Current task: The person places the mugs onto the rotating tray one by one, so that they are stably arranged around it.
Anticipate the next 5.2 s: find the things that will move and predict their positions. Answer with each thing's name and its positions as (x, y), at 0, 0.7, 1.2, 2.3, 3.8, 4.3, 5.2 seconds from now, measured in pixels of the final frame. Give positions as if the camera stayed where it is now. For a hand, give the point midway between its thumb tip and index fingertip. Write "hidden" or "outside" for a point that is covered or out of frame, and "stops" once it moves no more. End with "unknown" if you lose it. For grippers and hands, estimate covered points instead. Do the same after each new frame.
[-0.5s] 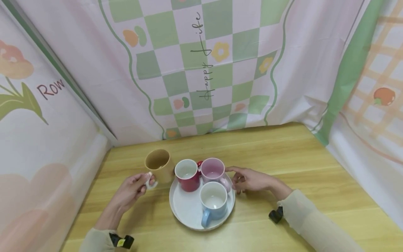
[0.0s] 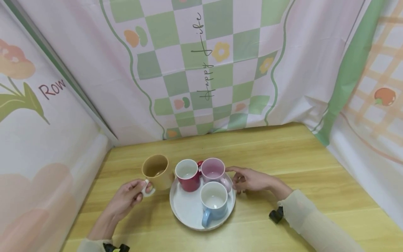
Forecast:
yellow mug with white handle: (157, 173) (161, 182) (172, 190) (186, 196) stops
left hand: (156, 185) (158, 197) (166, 205) (180, 209) (178, 202) (176, 201) (178, 190)

